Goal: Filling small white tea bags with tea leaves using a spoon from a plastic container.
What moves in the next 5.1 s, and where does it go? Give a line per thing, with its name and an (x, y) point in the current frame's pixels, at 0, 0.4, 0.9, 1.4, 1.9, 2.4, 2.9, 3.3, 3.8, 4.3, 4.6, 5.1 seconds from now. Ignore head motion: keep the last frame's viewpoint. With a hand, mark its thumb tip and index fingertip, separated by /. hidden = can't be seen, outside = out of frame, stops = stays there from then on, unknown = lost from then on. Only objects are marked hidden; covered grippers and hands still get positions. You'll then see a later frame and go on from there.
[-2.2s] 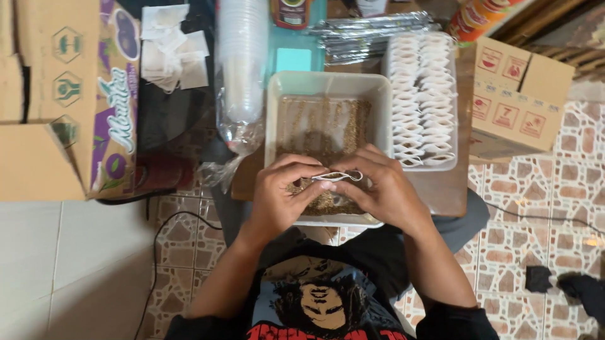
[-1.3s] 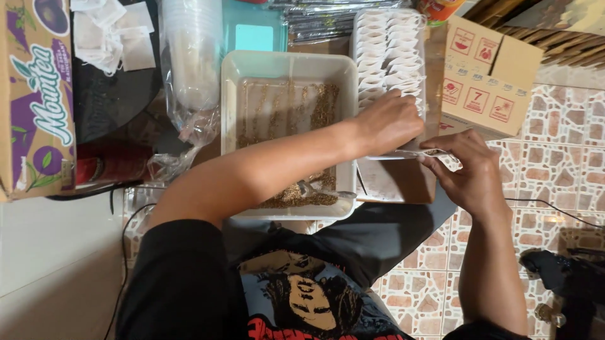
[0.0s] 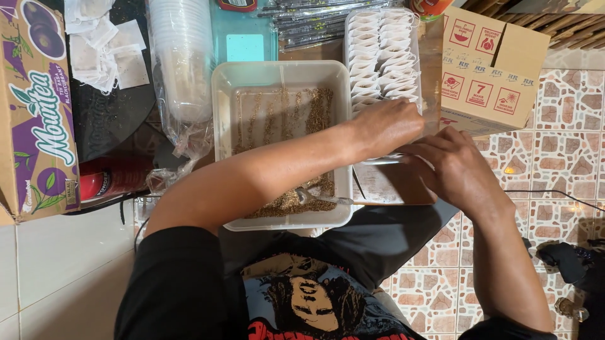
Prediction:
white tea bag: hidden hidden hidden hidden hidden hidden hidden hidden hidden hidden (65, 96) (114, 84)
left hand: (403, 127)/(399, 136) (404, 140)/(417, 129) (395, 111)/(397, 120) (413, 106)/(423, 80) (372, 49)/(373, 55) (373, 42)/(374, 52) (377, 45)/(395, 37) (349, 40)/(356, 56) (324, 46)/(333, 67) (259, 188)/(245, 189) (174, 202)/(158, 193) (149, 221)/(142, 215)
right hand: (408, 163)/(404, 153) (414, 164)/(416, 142) (403, 161)/(404, 158) (404, 165)/(406, 150) (426, 80)/(422, 63) (424, 55)/(417, 43) (415, 57)/(414, 33) (390, 68)/(388, 34) (401, 83)/(409, 90) (295, 205)/(303, 199) (212, 146)/(214, 133) (147, 93)/(142, 68)

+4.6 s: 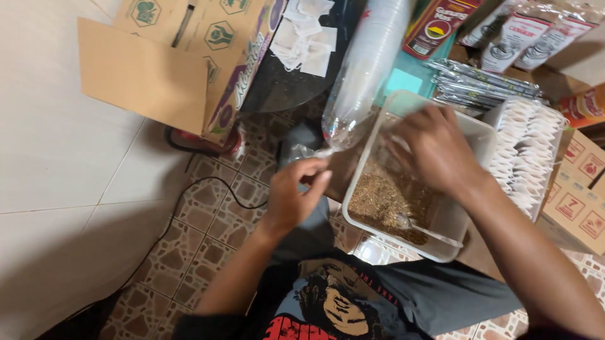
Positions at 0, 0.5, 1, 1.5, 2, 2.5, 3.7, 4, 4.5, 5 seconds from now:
white tea bag: (316, 62) (309, 65) (306, 75) (397, 133) (459, 185) (451, 171) (432, 211) (423, 198) (418, 187) (421, 179)
metal spoon: (424, 230) (424, 230) (424, 230) (424, 230) (424, 230) (424, 230) (424, 230) (424, 230) (434, 228) (420, 188)
left hand: (331, 175)/(328, 162) (287, 180)/(283, 172) (296, 135)/(285, 116) (390, 142)/(386, 140) (448, 188)/(435, 193) (447, 186)/(441, 192) (419, 219)/(442, 197) (409, 208)/(427, 184) (410, 202)/(419, 172) (407, 189)/(418, 161)
right hand: (386, 146)/(391, 136) (314, 82)/(323, 62) (312, 72)/(328, 83) (392, 155)/(409, 135) (452, 186)/(456, 173) (438, 204)/(441, 177) (429, 224)/(430, 218) (440, 220)/(433, 206) (436, 230)/(439, 229) (424, 191)/(420, 188)

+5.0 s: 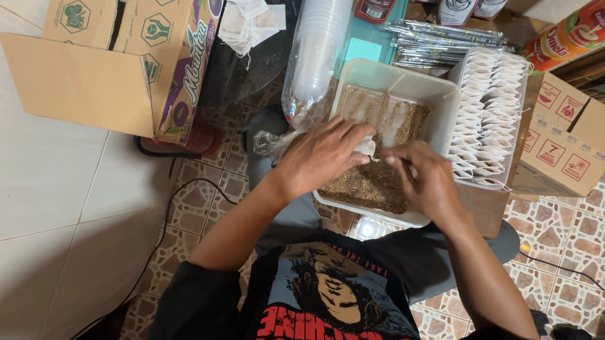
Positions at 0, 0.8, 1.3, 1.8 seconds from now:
white tea bag: (365, 146) (360, 149) (356, 150) (351, 148)
metal spoon: (384, 157) (373, 163) (372, 163) (396, 165)
right hand: (385, 159)/(382, 156) (376, 168)/(373, 165) (373, 163)/(369, 157) (416, 154)/(411, 147)

